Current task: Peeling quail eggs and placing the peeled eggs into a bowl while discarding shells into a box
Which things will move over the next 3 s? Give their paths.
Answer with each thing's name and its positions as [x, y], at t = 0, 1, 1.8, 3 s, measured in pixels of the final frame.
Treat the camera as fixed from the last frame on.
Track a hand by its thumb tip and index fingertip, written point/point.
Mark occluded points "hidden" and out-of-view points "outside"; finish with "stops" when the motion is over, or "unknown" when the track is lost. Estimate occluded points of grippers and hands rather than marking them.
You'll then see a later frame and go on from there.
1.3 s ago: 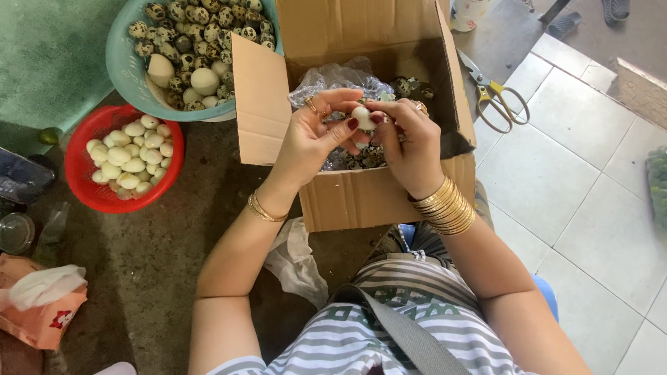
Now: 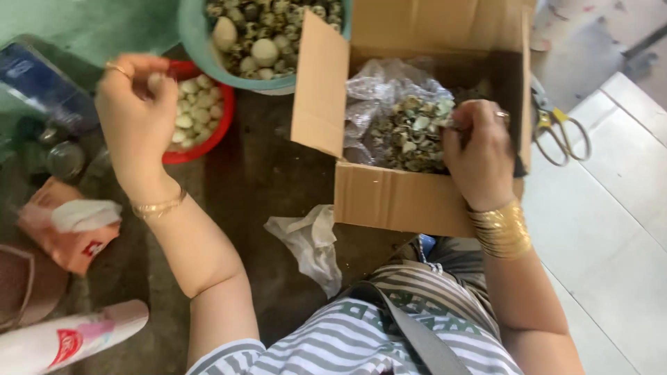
left hand: [154, 82]/[167, 70] [270, 65]/[259, 69] [430, 112]/[437, 101] [430, 128]/[443, 95]
right hand: [459, 132]/[461, 122] [454, 119]/[444, 106] [450, 117]/[443, 108] [469, 102]/[459, 106]

